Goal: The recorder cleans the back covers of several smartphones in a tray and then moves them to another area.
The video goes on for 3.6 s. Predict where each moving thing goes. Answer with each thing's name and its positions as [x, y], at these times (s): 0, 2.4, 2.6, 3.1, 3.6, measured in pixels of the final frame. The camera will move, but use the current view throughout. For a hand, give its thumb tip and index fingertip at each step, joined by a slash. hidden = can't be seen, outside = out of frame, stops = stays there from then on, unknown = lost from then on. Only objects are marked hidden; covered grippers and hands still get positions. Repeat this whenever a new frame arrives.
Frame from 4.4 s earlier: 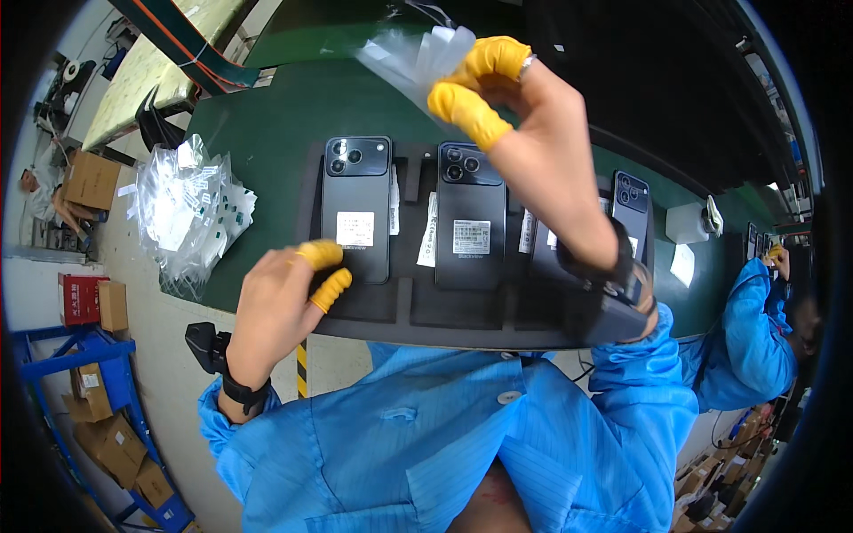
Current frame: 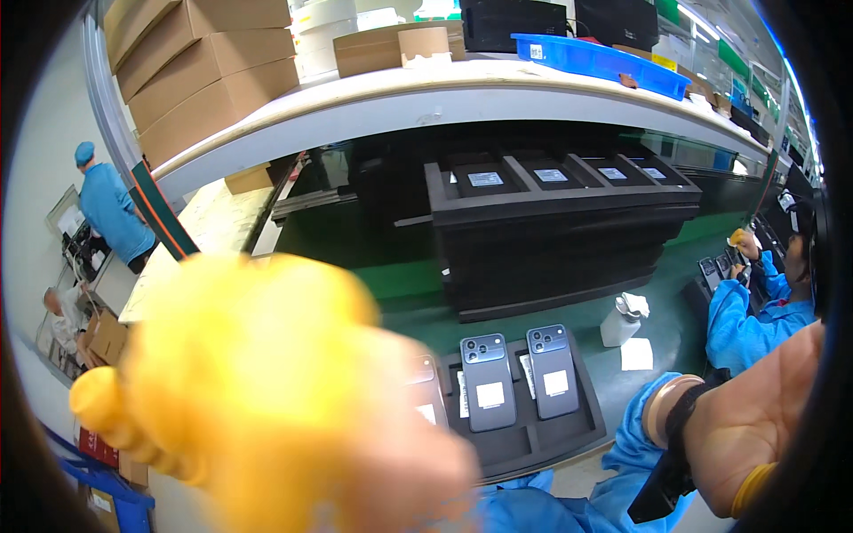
folded white cleaning wipe: [634, 305] [634, 305] [634, 305] [602, 288] [663, 290]

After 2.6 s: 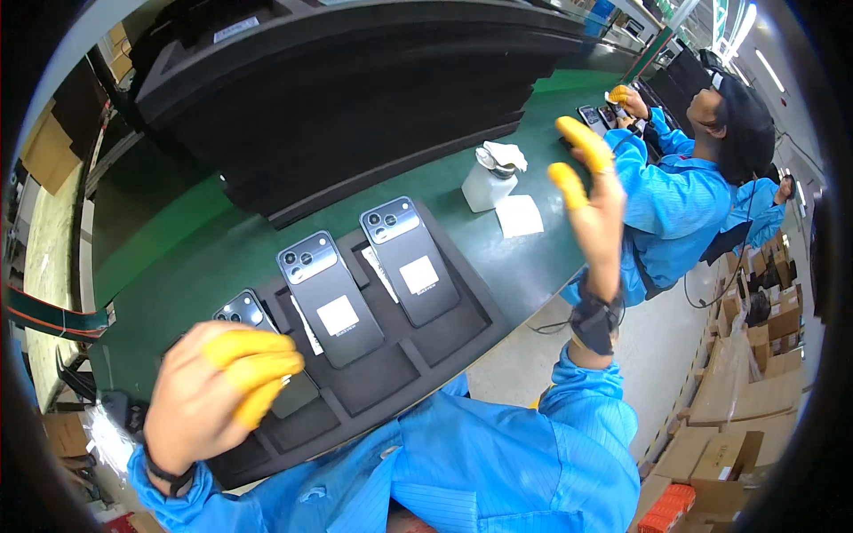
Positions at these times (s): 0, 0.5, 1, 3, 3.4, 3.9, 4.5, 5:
folded white cleaning wipe: [504, 157] [492, 147] [499, 148] [373, 228] [357, 224] [364, 224] [371, 219] [362, 215]
left hand: [280, 386]/[286, 366] [402, 343]/[408, 328] [384, 343]/[393, 327] [401, 332]/[408, 311] [395, 341]/[401, 317] [383, 337]/[396, 312] [403, 336]/[408, 316] unknown
right hand: [554, 170]/[568, 128] [511, 165]/[506, 151] [496, 176]/[496, 163] [406, 252]/[396, 244] [381, 239]/[372, 231] [383, 255]/[389, 254] [396, 245]/[376, 235] [403, 227]/[390, 220]

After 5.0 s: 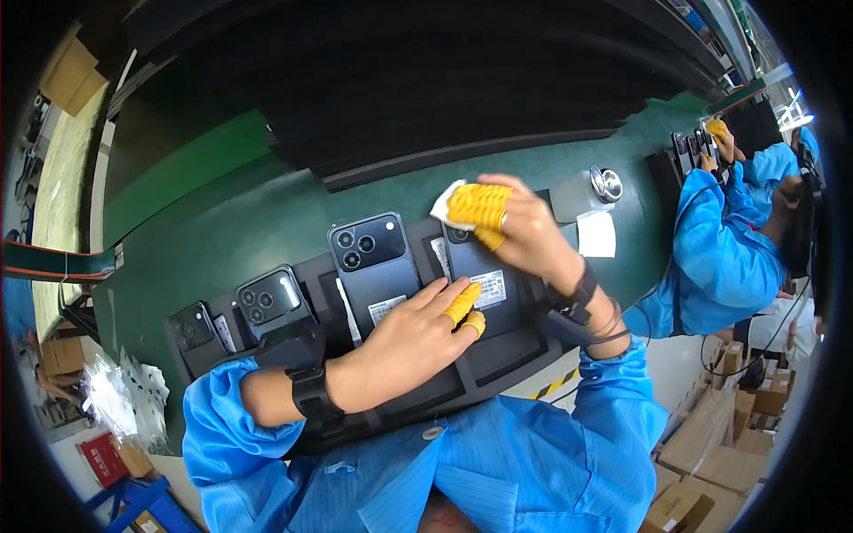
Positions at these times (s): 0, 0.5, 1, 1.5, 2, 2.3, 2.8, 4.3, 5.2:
folded white cleaning wipe: [449, 204] [454, 206] [499, 205] [507, 212] [492, 209] [460, 207] [473, 227] [463, 197] [463, 217]
right hand: [485, 222]/[474, 212] [486, 224]/[476, 213] [511, 221]/[504, 211] [521, 218]/[516, 212] [513, 220]/[499, 204] [470, 246]/[471, 244] [481, 261]/[471, 243] [474, 217]/[466, 206] [472, 251]/[463, 242]

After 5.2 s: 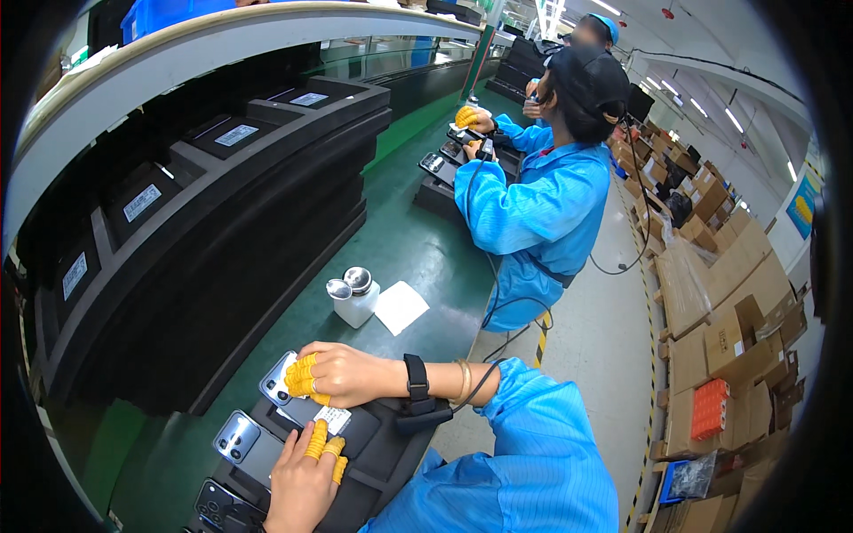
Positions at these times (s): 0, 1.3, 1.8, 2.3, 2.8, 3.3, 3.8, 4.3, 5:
folded white cleaning wipe: [289, 377] [289, 354] [306, 363] [307, 372] [259, 391] [270, 437] [252, 432] [241, 432] [261, 432]
left hand: [343, 466]/[341, 446] [349, 457]/[344, 441] [350, 459]/[345, 442] [348, 458]/[344, 444] [336, 506]/[329, 486] [338, 513]/[332, 494] stops
right hand: [313, 394]/[303, 392] [311, 355]/[295, 355] [323, 365]/[311, 366] [333, 382]/[320, 380] [267, 387]/[251, 380] [289, 435]/[283, 438] [283, 442]/[285, 438] [279, 442]/[272, 441] [292, 444]/[282, 446]

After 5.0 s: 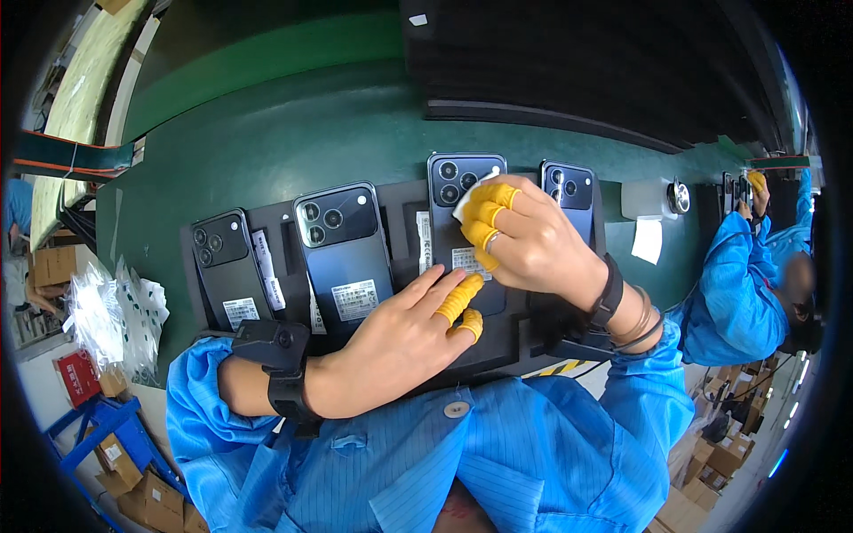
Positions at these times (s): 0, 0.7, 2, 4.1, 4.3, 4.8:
folded white cleaning wipe: [472, 199] [468, 203] [709, 179] [492, 174] [451, 155] [495, 189]
right hand: [488, 240]/[482, 234] [495, 233]/[500, 230] [707, 201]/[710, 178] [509, 183]/[502, 173] [482, 183]/[472, 166] [521, 200]/[512, 192]

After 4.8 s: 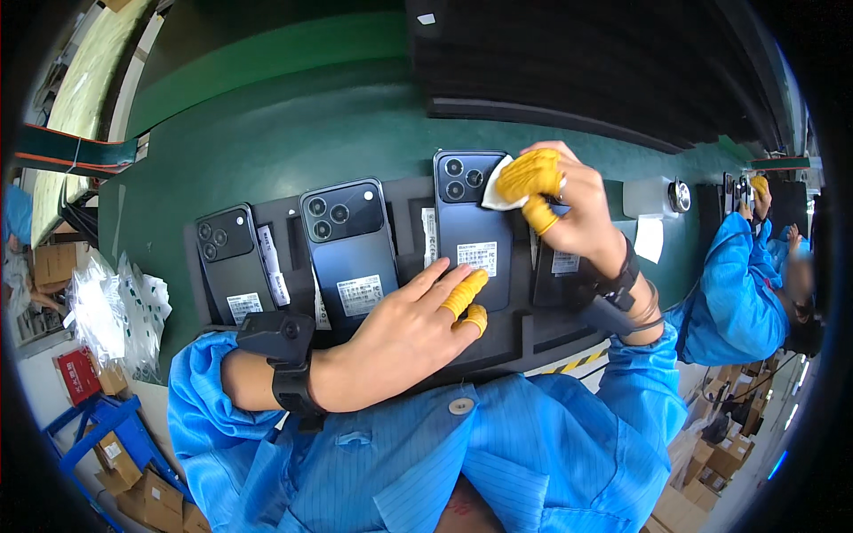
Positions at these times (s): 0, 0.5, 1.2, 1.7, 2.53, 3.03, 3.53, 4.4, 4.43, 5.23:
folded white cleaning wipe: [498, 187] [498, 131] [456, 200] [492, 169] [532, 196] [501, 280] [480, 266] [443, 159] stops
right hand: [525, 198]/[515, 189] [516, 140]/[508, 119] [479, 230]/[490, 218] [512, 170]/[503, 150] [545, 205]/[539, 186] [512, 245]/[491, 195] [509, 263]/[492, 227] [480, 175]/[468, 161] [479, 182]/[474, 172] [477, 189]/[469, 171]

